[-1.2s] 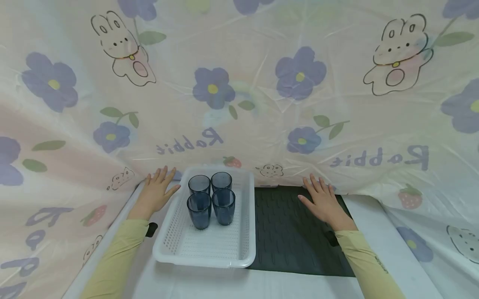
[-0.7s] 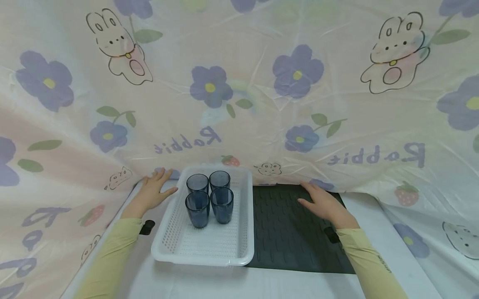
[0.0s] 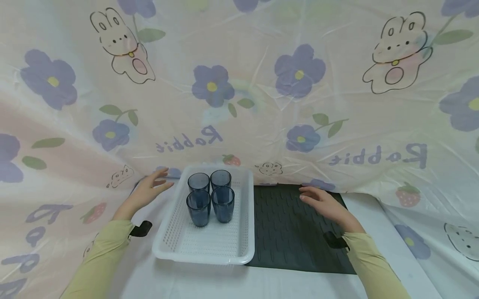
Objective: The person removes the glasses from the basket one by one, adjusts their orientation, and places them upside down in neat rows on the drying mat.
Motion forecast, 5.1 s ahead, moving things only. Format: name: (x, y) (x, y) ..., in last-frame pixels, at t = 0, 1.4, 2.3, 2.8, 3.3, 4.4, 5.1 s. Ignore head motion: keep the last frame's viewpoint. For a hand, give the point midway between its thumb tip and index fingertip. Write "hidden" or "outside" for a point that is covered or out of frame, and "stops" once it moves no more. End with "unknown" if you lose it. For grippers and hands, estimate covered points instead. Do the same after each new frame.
left hand: (170, 176) (186, 188) (193, 191) (197, 198) (200, 203) (201, 204) (191, 199)

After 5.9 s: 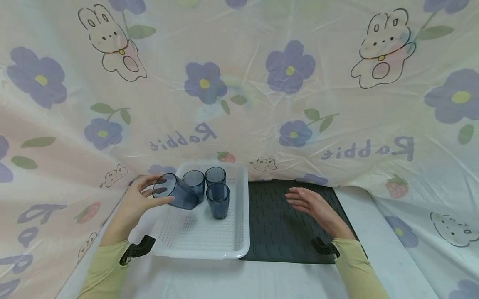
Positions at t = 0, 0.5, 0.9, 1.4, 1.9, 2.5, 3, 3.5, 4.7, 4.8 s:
blue translucent drinking glass: (177, 192) (185, 177) (201, 175) (220, 175) (233, 175) (247, 180) (253, 182) (253, 182) (260, 183) (261, 183)
left hand: (168, 187) (173, 175) (187, 173) (207, 172) (220, 172) (233, 178) (239, 179) (241, 178) (242, 184) (242, 184)
right hand: (296, 190) (292, 188) (289, 187) (281, 185) (278, 182) (277, 180) (275, 179) (271, 181) (276, 180) (277, 179)

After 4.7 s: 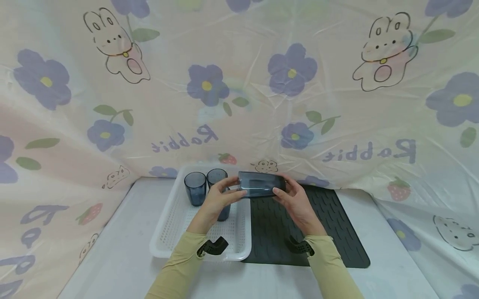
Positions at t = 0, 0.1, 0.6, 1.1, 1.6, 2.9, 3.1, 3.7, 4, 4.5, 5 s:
blue translucent drinking glass: (262, 184) (263, 185) (278, 183) (289, 190) (305, 195) (337, 202) (341, 201) stops
blue translucent drinking glass: (223, 212) (223, 212) (223, 212) (223, 212) (223, 212) (223, 212) (223, 212) (223, 212) (223, 212) (223, 212) (218, 199)
left hand: (243, 185) (243, 185) (228, 178) (218, 180) (209, 181) (208, 184) (208, 183) (212, 184) (212, 184) (215, 185) (218, 190)
right hand: (277, 182) (279, 181) (295, 180) (307, 188) (324, 194) (359, 198) (364, 195) (364, 194) (361, 194) (356, 194) (353, 194)

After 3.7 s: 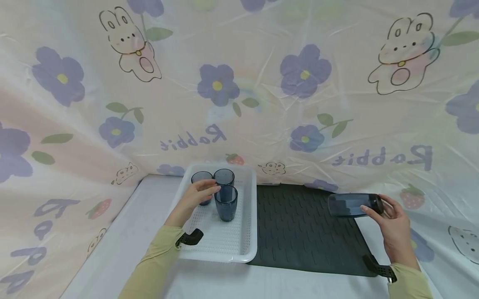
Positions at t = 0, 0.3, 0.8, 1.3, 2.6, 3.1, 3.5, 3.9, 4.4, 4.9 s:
left hand: (219, 184) (220, 185) (223, 185) (225, 191) (226, 194) (226, 195) stops
right hand: (376, 201) (373, 200) (367, 200) (364, 199) (360, 201) (356, 199) stops

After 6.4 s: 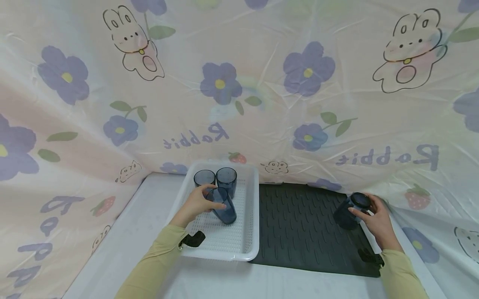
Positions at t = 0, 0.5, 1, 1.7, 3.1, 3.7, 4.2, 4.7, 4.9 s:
blue translucent drinking glass: (222, 205) (221, 205) (222, 204) (221, 196) (230, 188) (234, 191) stops
left hand: (222, 196) (222, 196) (220, 194) (215, 186) (219, 181) stops
right hand: (360, 199) (360, 199) (361, 199) (360, 199) (362, 199) (368, 193) (366, 186) (351, 183) (343, 182)

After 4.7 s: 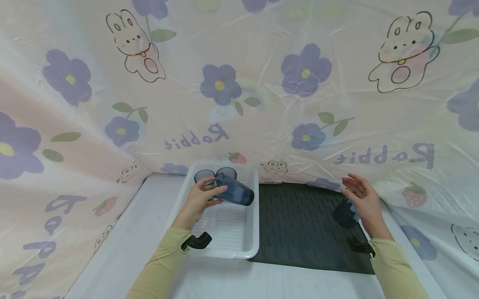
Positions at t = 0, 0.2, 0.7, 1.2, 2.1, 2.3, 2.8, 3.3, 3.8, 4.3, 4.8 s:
blue translucent drinking glass: (234, 190) (235, 190) (239, 187) (244, 188) (255, 189) (258, 189) (261, 190) (262, 190) (263, 190) (266, 190) (269, 189)
left hand: (221, 183) (222, 182) (226, 180) (233, 181) (243, 182) (245, 182) (248, 182) (250, 183) stops
right hand: (349, 182) (341, 181) (326, 181) (315, 185) (294, 190) (291, 190) (286, 191) (283, 191) (279, 195) (281, 194) (285, 191)

